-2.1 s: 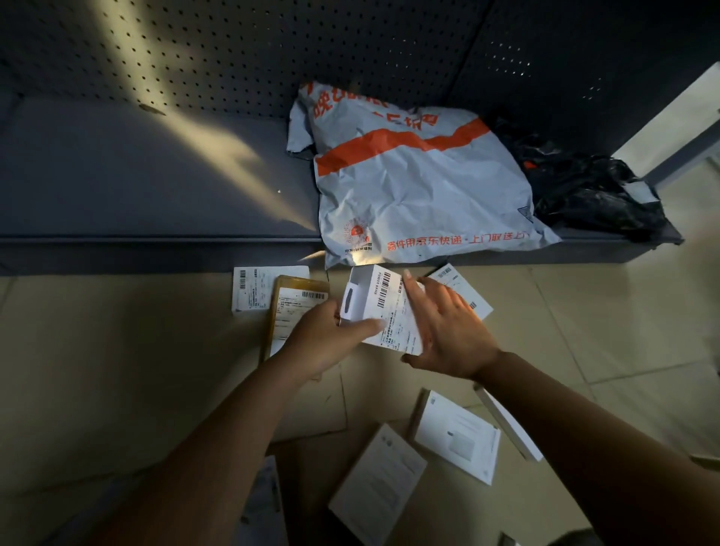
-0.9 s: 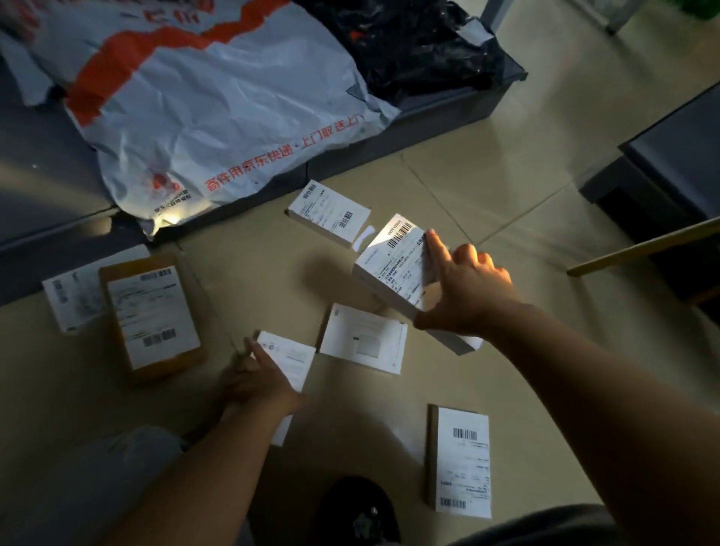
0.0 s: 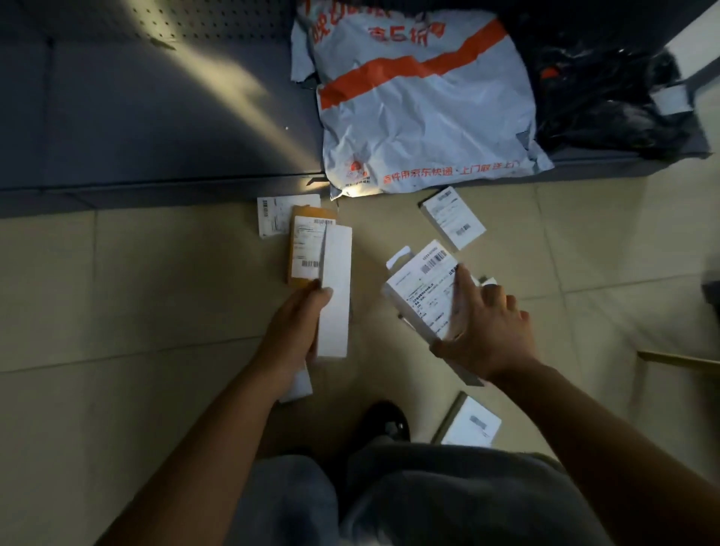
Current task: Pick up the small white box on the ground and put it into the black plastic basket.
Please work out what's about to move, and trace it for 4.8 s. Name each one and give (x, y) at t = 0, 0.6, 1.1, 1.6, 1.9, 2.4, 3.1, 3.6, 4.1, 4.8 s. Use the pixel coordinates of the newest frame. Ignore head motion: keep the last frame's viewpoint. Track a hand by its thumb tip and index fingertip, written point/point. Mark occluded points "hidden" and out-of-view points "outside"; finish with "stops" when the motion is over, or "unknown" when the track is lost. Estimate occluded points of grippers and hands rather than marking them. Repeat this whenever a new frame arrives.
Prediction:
white box with hang tab: (433, 302) outside outside hidden hidden hidden hidden hidden outside outside
small white box with shipping label: (333, 293) hidden hidden hidden hidden hidden hidden hidden hidden outside
left hand: (325, 289)/(330, 289) outside unknown
right hand: (424, 343)/(467, 258) outside unknown

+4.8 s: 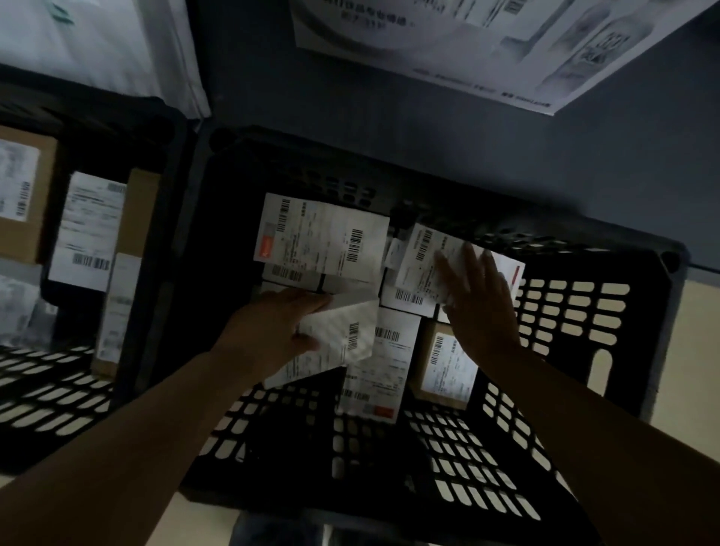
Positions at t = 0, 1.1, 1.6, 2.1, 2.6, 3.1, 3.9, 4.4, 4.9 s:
white box with hang tab: (459, 274) (460, 278) (479, 294) (479, 294) hidden hidden hidden hidden hidden
small white box with shipping label: (318, 337) (306, 324) hidden hidden hidden hidden hidden hidden hidden
left hand: (322, 337)/(327, 288) (333, 343)/(313, 281) unknown
right hand: (451, 311)/(445, 253) (453, 329)/(476, 269) unknown

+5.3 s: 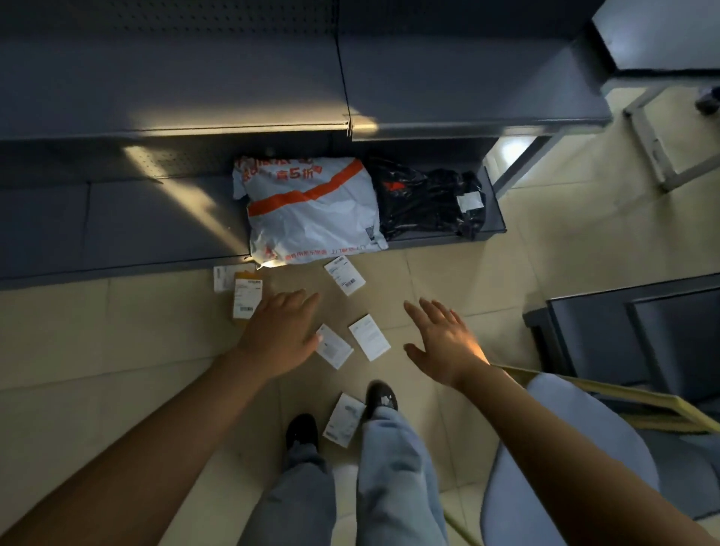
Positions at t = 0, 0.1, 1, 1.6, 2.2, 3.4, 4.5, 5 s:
small white box with product picture: (332, 347) (332, 347) (332, 347) (328, 348) (302, 358) (290, 365) (292, 359) (302, 362)
small white box with printed text: (369, 337) (369, 337) (369, 337) (369, 337) (366, 335) (340, 349) stops
left hand: (325, 329)/(320, 285) (329, 319)/(322, 278) (329, 358)/(331, 334) (331, 361)/(326, 330) (308, 375)/(289, 349) (298, 376)/(279, 351) (284, 350)/(281, 339) (315, 376)/(289, 350)
right hand: (405, 340)/(407, 296) (399, 324)/(400, 283) (385, 359)/(383, 338) (384, 362)/(382, 341) (358, 358)/(370, 330) (318, 356)/(308, 328) (344, 368)/(343, 339) (345, 370)/(345, 340)

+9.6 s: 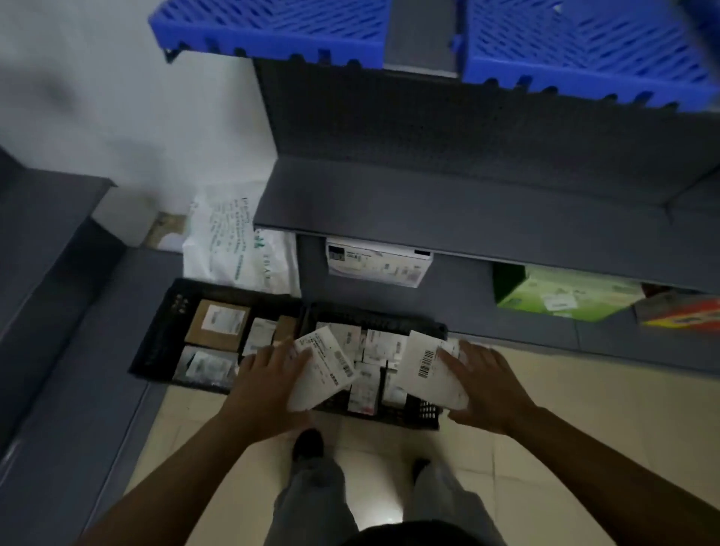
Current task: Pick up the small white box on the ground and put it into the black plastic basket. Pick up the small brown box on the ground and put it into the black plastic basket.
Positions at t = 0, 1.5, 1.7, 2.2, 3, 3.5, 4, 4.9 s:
small white box with product picture: (308, 369) (331, 361) (332, 361) (324, 360) (338, 347) (337, 333) hidden hidden
small white box with printed text: (434, 370) (394, 382) (390, 381) (379, 377) (375, 369) (373, 367) (372, 343) hidden
left hand: (306, 429)/(298, 365) (323, 393)/(326, 354) (324, 389)/(326, 353) (320, 381)/(324, 354) (330, 370)/(344, 339) (334, 348)/(342, 323) (356, 331)/(360, 309) (717, 392)/outside
right hand: (451, 433)/(454, 367) (398, 420)/(402, 374) (395, 416)/(398, 371) (380, 401)/(381, 366) (383, 369)/(384, 346) (380, 367)/(382, 346) (375, 341)/(379, 318) outside

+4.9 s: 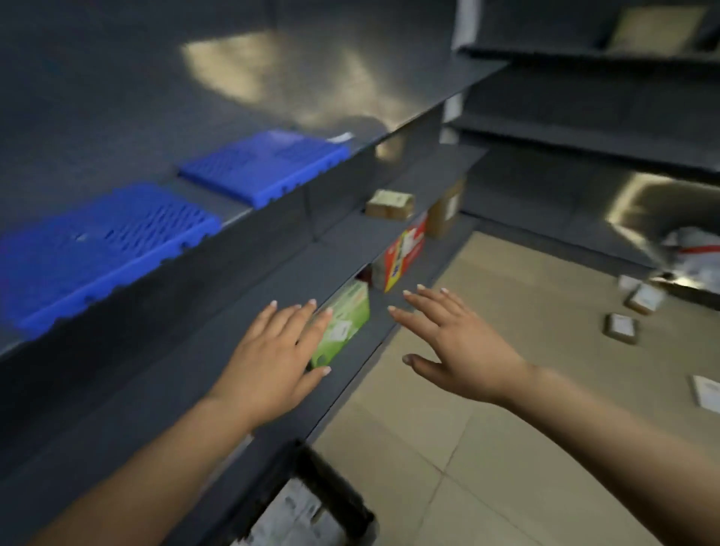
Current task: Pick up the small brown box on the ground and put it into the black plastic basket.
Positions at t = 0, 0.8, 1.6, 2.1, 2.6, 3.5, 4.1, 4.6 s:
left hand: (325, 364)/(316, 316) outside outside outside outside (695, 220)/(672, 220) (652, 304)/(626, 290) (636, 324)/(610, 306)
right hand: (405, 360)/(393, 312) outside outside outside outside outside (675, 296)/(659, 278) (649, 307)/(626, 292)

